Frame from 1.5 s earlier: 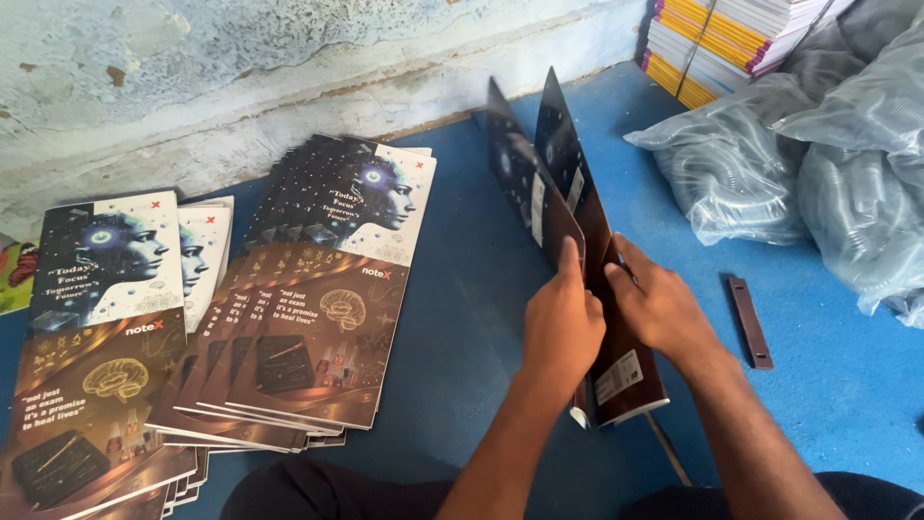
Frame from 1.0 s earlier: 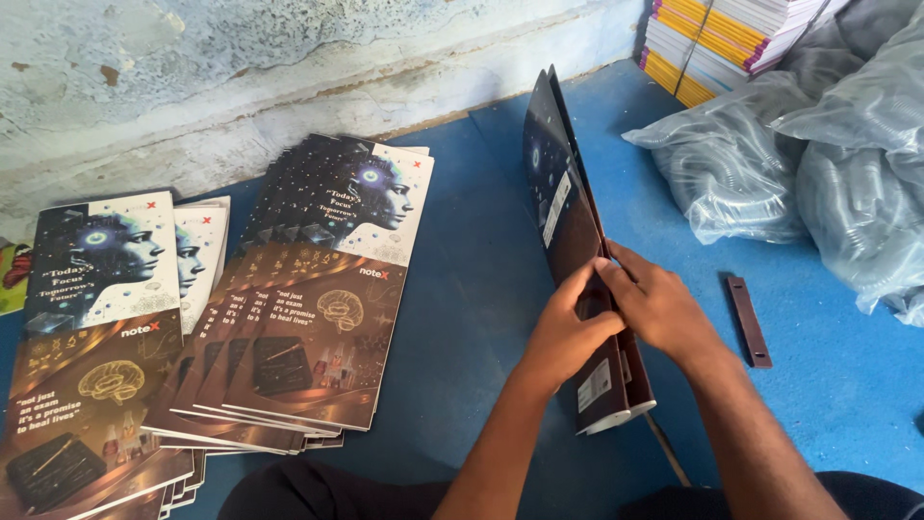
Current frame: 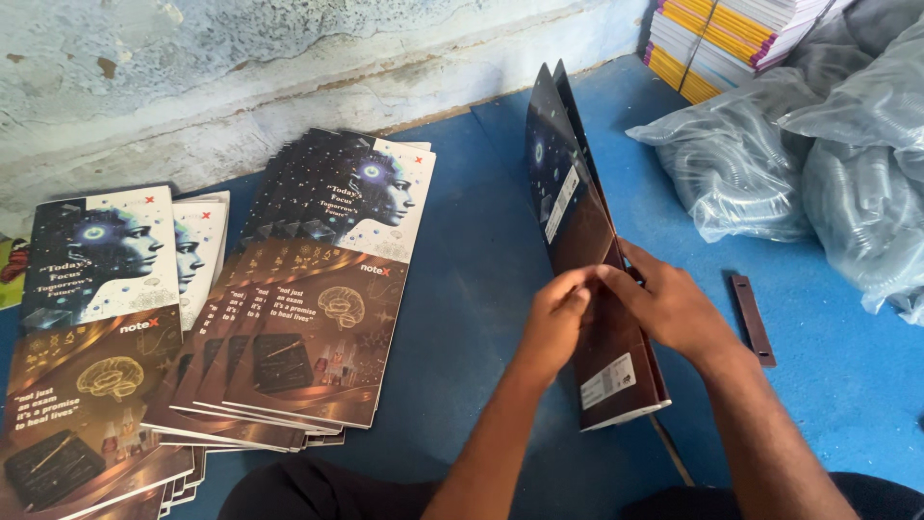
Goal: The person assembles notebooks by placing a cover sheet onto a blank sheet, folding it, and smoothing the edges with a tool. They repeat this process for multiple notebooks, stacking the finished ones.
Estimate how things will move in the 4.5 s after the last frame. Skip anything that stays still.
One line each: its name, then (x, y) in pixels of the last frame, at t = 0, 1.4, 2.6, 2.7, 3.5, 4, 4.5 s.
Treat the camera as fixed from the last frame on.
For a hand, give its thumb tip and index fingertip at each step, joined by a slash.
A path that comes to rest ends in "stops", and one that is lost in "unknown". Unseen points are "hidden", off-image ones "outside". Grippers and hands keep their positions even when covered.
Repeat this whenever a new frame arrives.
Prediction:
bunch of brown and navy notebooks: (598, 231) (580, 256) (582, 257) (585, 257) (595, 234) (592, 242) (584, 250)
brown and navy notebook: (333, 272) (349, 276) (508, 243) (522, 241) (590, 232) (593, 251) hidden
left hand: (585, 289)/(601, 271) (325, 335)/(285, 319) (515, 301)/(497, 251) (539, 303)/(519, 251) (616, 318)/(593, 257) (576, 311)/(588, 286) (396, 311)/(387, 297)

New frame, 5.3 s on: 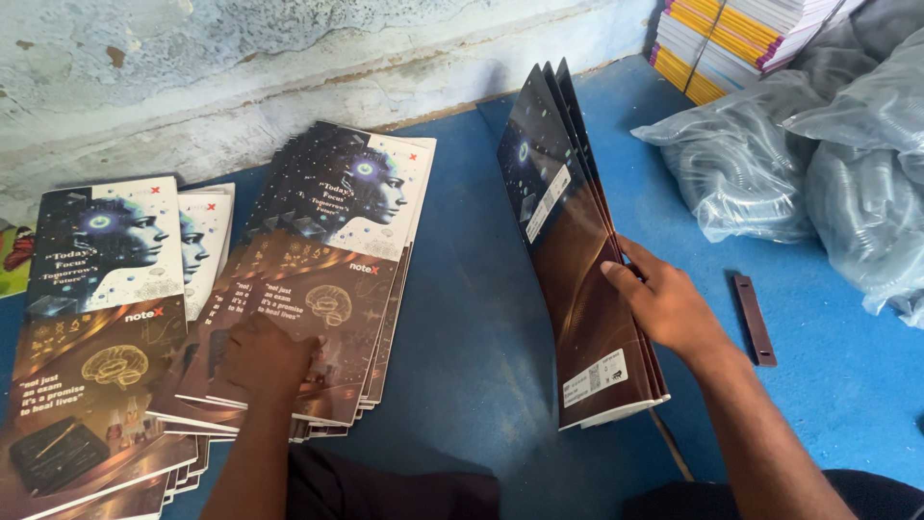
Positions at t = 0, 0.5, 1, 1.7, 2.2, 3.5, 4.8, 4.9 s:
brown and navy notebook: (318, 263) (342, 270) (390, 262) (490, 250) (549, 245) hidden hidden hidden
brown and navy notebook: hidden hidden hidden (324, 261) (324, 261) (324, 261) (363, 255) (373, 252)
left hand: (318, 344)/(257, 324) (312, 339)/(270, 315) (347, 301)/(333, 269) (489, 309)/(461, 261) (603, 321)/(558, 271) (355, 322)/(341, 303) (320, 328)/(294, 302) (329, 325)/(308, 293)

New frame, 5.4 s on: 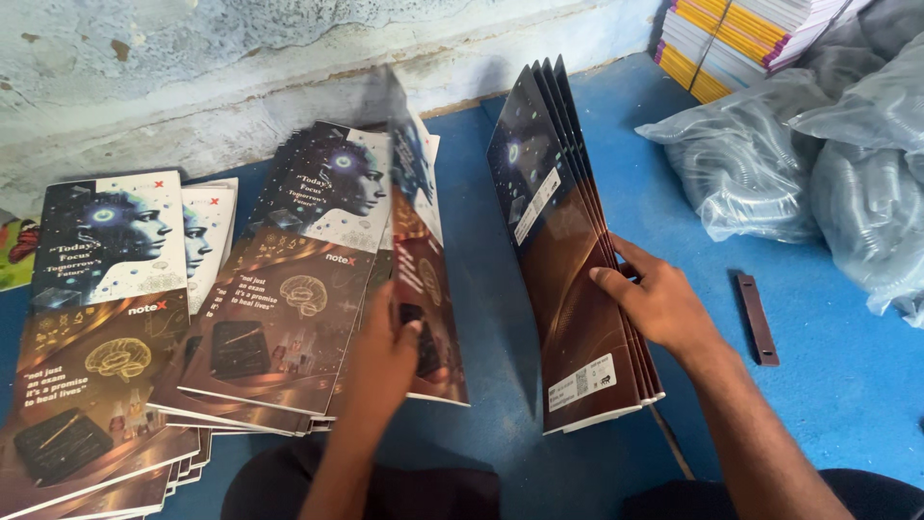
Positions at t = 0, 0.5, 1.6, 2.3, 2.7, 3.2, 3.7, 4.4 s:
brown and navy notebook: (416, 238) (502, 242) (556, 248) hidden hidden hidden hidden hidden
brown and navy notebook: (293, 260) (293, 260) (293, 260) (293, 260) (293, 260) (302, 260) (356, 260) (424, 260)
left hand: (415, 324)/(392, 276) (521, 336)/(506, 285) (620, 349)/(604, 290) (386, 311)/(372, 291) (290, 329)/(270, 312) (268, 336)/(226, 320) (326, 331)/(284, 309) (421, 327)/(385, 287)

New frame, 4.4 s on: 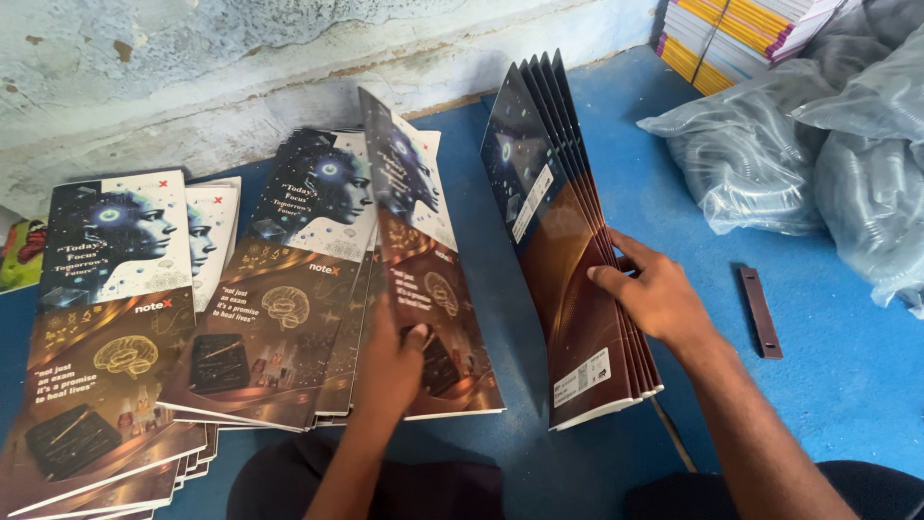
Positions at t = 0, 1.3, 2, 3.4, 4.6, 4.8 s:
brown and navy notebook: (419, 257) (549, 239) hidden hidden hidden hidden
brown and navy notebook: (277, 272) (277, 272) (277, 272) (301, 268) (424, 245) (465, 240)
left hand: (421, 323)/(384, 285) (606, 317)/(574, 283) (448, 284)/(450, 283) (278, 336)/(222, 329) (410, 311)/(391, 257) (454, 311)/(433, 260)
right hand: (595, 273)/(613, 229) (589, 255)/(609, 229) (597, 271)/(613, 226) stops

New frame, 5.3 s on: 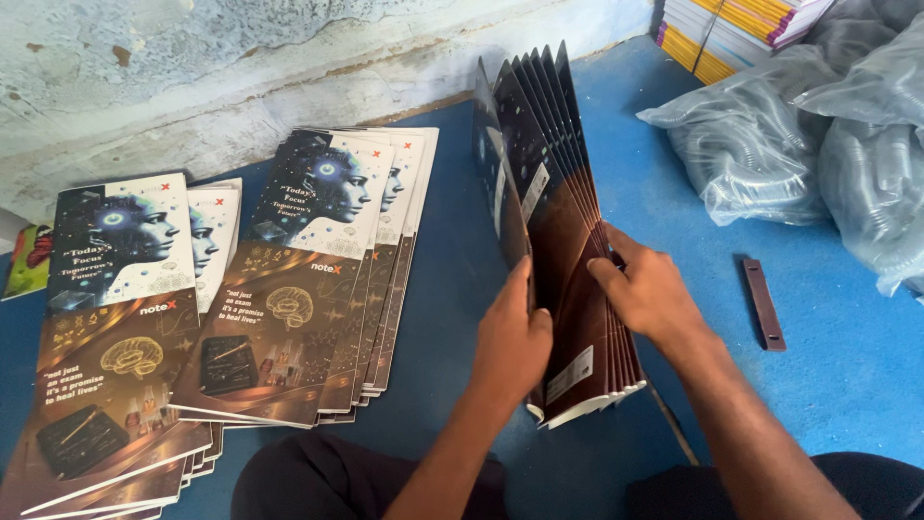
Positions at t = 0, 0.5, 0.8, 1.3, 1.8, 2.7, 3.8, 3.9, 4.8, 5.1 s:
brown and navy notebook: (508, 224) (545, 224) (540, 231) (544, 240) hidden hidden hidden hidden hidden hidden
brown and navy notebook: (283, 269) (283, 269) (283, 269) (283, 269) (283, 269) (284, 268) (372, 249) (376, 247) (488, 228) (509, 226)
left hand: (541, 310)/(524, 256) (583, 318)/(573, 262) (586, 307)/(567, 261) (552, 301)/(579, 281) (427, 302)/(417, 282) (262, 336)/(217, 323) (337, 310)/(324, 291) (347, 310)/(339, 286) (523, 309)/(493, 256) (560, 313)/(530, 261)

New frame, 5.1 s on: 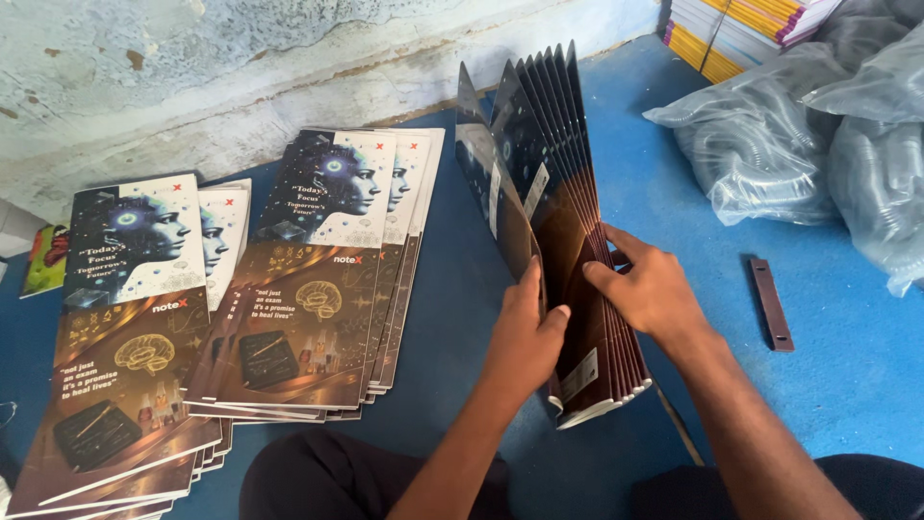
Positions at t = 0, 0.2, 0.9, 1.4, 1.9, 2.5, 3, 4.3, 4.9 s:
brown and navy notebook: (508, 224) (524, 234) (543, 234) hidden hidden hidden hidden hidden hidden
brown and navy notebook: (308, 266) (308, 266) (308, 266) (308, 266) (308, 266) (313, 262) (350, 257) (479, 228) (528, 237)
left hand: (561, 311)/(532, 259) (590, 300)/(552, 257) (564, 287)/(576, 287) (387, 287)/(380, 287) (279, 325)/(259, 305) (284, 337)/(237, 321) (323, 312)/(300, 298) (522, 311)/(499, 251) (595, 299)/(565, 268)

